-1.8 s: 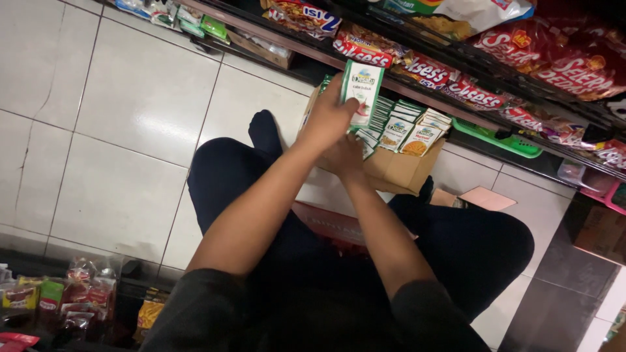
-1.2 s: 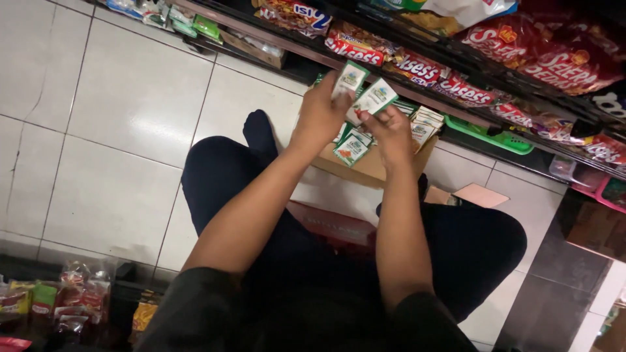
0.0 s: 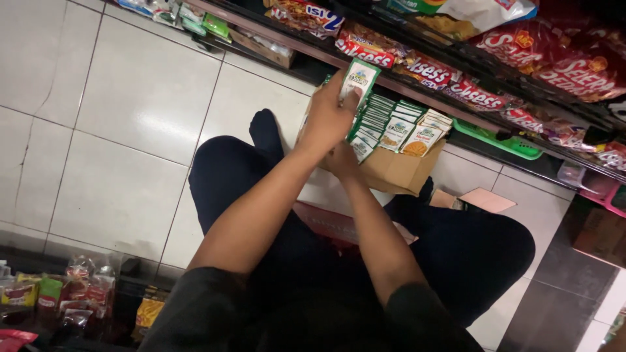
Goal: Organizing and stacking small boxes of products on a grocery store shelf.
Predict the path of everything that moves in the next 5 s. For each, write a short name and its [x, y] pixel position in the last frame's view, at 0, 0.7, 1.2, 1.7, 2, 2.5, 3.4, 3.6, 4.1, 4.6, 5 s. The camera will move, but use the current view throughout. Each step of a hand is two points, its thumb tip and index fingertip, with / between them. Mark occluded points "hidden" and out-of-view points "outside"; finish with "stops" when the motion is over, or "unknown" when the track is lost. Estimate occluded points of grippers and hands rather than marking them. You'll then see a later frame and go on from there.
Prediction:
green and white seasoning sachets: [359, 84] [360, 85] [361, 85] [362, 86] [364, 86] [367, 101] [360, 139] hidden hidden hidden hidden
left hand: [357, 88]/[352, 66] [358, 90]/[352, 68] [359, 91]/[354, 70] [361, 92]/[356, 71] [362, 93]/[357, 71] [359, 103]/[360, 89] [367, 113]/[359, 95] [367, 113]/[360, 95] [356, 121]/[349, 109] [307, 141]/[300, 132] [303, 145]/[296, 141]
right hand: [321, 146]/[325, 137] [314, 142]/[320, 129] [312, 149]/[325, 137] [325, 150]/[329, 127] [321, 146]/[328, 122] [375, 120]/[373, 110] [354, 139]/[357, 135] [351, 136]/[354, 131] [363, 137]/[369, 128] [408, 171]/[410, 149] [394, 164]/[399, 141]

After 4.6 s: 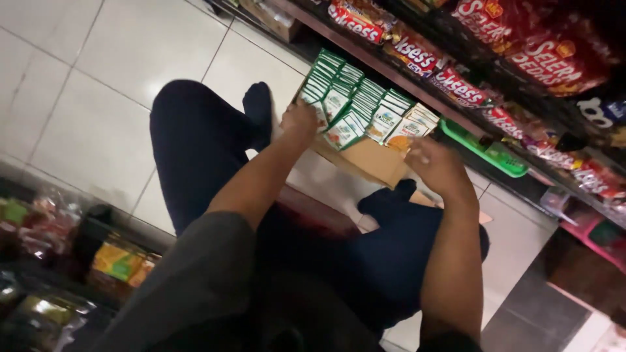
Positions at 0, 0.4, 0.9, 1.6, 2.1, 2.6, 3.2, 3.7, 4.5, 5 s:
left hand: [315, 122]/[309, 112] [310, 125]/[304, 120] [319, 149]/[315, 134] [319, 145]/[321, 126] [331, 161]/[331, 157] [334, 157]/[341, 145] [338, 156]/[342, 149] [513, 233]/[517, 219] [510, 233]/[506, 217] [514, 238]/[508, 221]
right hand: [406, 159]/[412, 140] [393, 149]/[403, 129] [397, 154]/[407, 135] [396, 155]/[404, 137] [398, 154]/[406, 137] [398, 156]/[406, 139] [413, 162]/[422, 139] [449, 235]/[444, 232] [435, 208]/[452, 213] [439, 212]/[441, 214]

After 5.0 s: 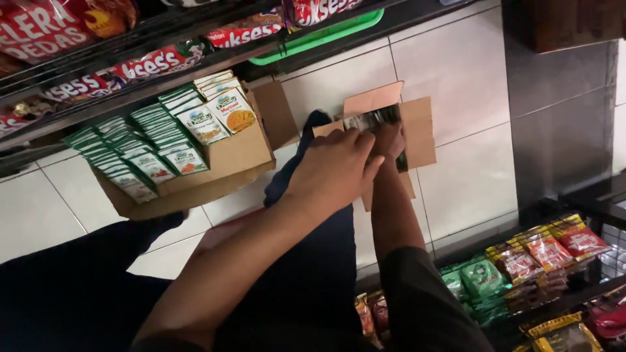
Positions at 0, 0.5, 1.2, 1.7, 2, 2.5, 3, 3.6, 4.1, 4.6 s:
bunch of green-edged sachets with tan backs: hidden [387, 135] [202, 234] [158, 226] [160, 224] [162, 236] [126, 207] [14, 203] [26, 190] [23, 187]
single green-edged seasoning sachet: hidden hidden hidden [174, 210] [151, 205] [155, 220] [177, 156] [162, 190] hidden hidden
left hand: [379, 162]/[363, 146] [375, 163]/[363, 142] [189, 256]/[201, 203] [151, 229]/[159, 193] [144, 233]/[159, 196] [147, 235]/[162, 204] [114, 212]/[115, 186] [10, 207]/outside [24, 196]/[12, 183] [20, 194]/[11, 181]
right hand: [374, 131]/[379, 129] [392, 149]/[393, 150] [219, 246]/[233, 236] [196, 229]/[151, 216] [185, 199]/[140, 204] [181, 215]/[147, 224] [189, 149]/[202, 143] [175, 187]/[175, 179] [168, 191]/[167, 183] [155, 197]/[155, 175]

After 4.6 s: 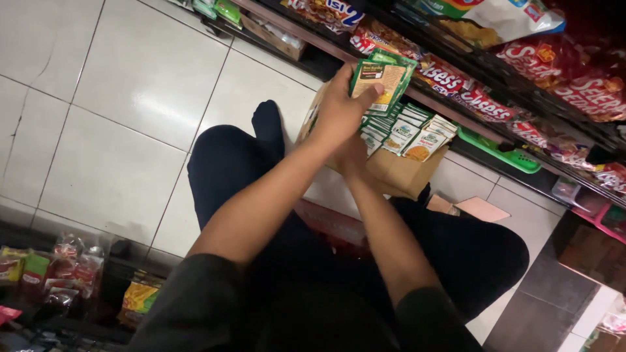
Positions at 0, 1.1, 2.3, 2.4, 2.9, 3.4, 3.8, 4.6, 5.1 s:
bunch of green-edged sachets with tan backs: [381, 83] [383, 83] [382, 85] [382, 85] [383, 87] [385, 92] [399, 133] [399, 121] [377, 86]
left hand: [379, 86]/[371, 70] [383, 85]/[375, 72] [380, 89]/[373, 74] [381, 88]/[374, 75] [382, 89]/[375, 74] [383, 93]/[384, 81] [396, 124]/[400, 105] [397, 113]/[396, 112] [374, 87]/[375, 74]
right hand: [325, 135]/[331, 120] [312, 145]/[318, 127] [357, 155]/[358, 152] [355, 157]/[357, 154] [355, 159]/[355, 158] [366, 142]/[364, 137] [399, 141]/[421, 93] [420, 130]/[427, 124] [385, 153]/[389, 147]

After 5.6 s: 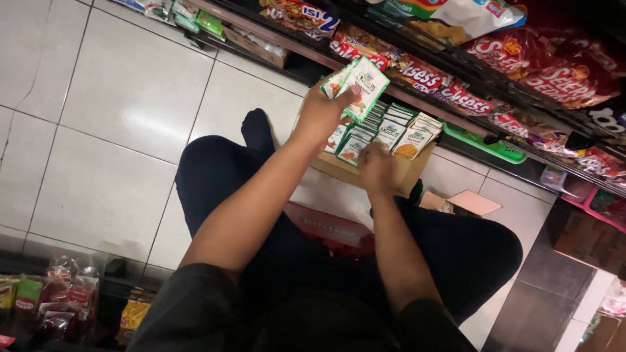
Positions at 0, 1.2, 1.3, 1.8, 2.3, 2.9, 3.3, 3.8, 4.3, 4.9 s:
bunch of green-edged sachets with tan backs: [358, 87] [371, 99] [371, 99] [372, 100] [372, 102] [370, 112] [370, 147] [356, 155] hidden hidden
left hand: [358, 90]/[358, 80] [363, 99]/[362, 90] [362, 100]/[360, 90] [362, 102]/[362, 93] [364, 104]/[363, 94] [366, 111]/[362, 104] [369, 129]/[364, 113] stops
right hand: [361, 149]/[365, 151] [363, 160]/[364, 155] [362, 160]/[364, 153] [350, 167]/[346, 160] [349, 160]/[348, 155] [380, 135]/[376, 128] [373, 150]/[376, 139] [361, 158]/[361, 151] [348, 165]/[350, 156] [344, 168]/[348, 160]

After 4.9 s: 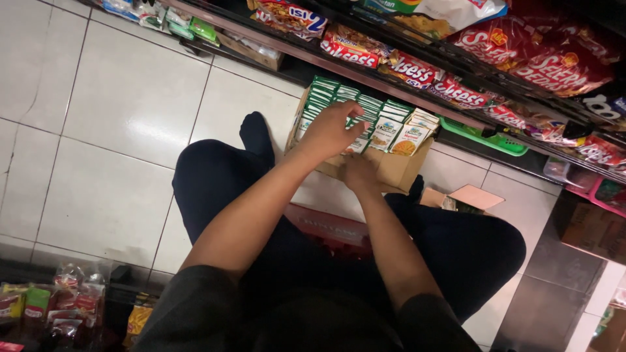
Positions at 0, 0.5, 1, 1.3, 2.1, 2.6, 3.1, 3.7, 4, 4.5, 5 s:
left hand: [366, 126]/[359, 114] [366, 126]/[359, 116] [366, 126]/[359, 115] [366, 126]/[359, 115] [366, 127]/[358, 116] [367, 126]/[359, 114] [367, 127]/[360, 115] [371, 124]/[365, 112] [385, 138]/[382, 123] [424, 203]/[427, 195] [493, 233]/[502, 222]
right hand: [343, 167]/[346, 158] [332, 164]/[335, 160] [330, 164]/[336, 158] [350, 164]/[350, 156] [344, 162]/[349, 161] [337, 158]/[340, 155] [337, 157]/[344, 149] [336, 165]/[341, 157] [413, 152]/[423, 131] [439, 245]/[437, 248] [434, 216]/[440, 213]

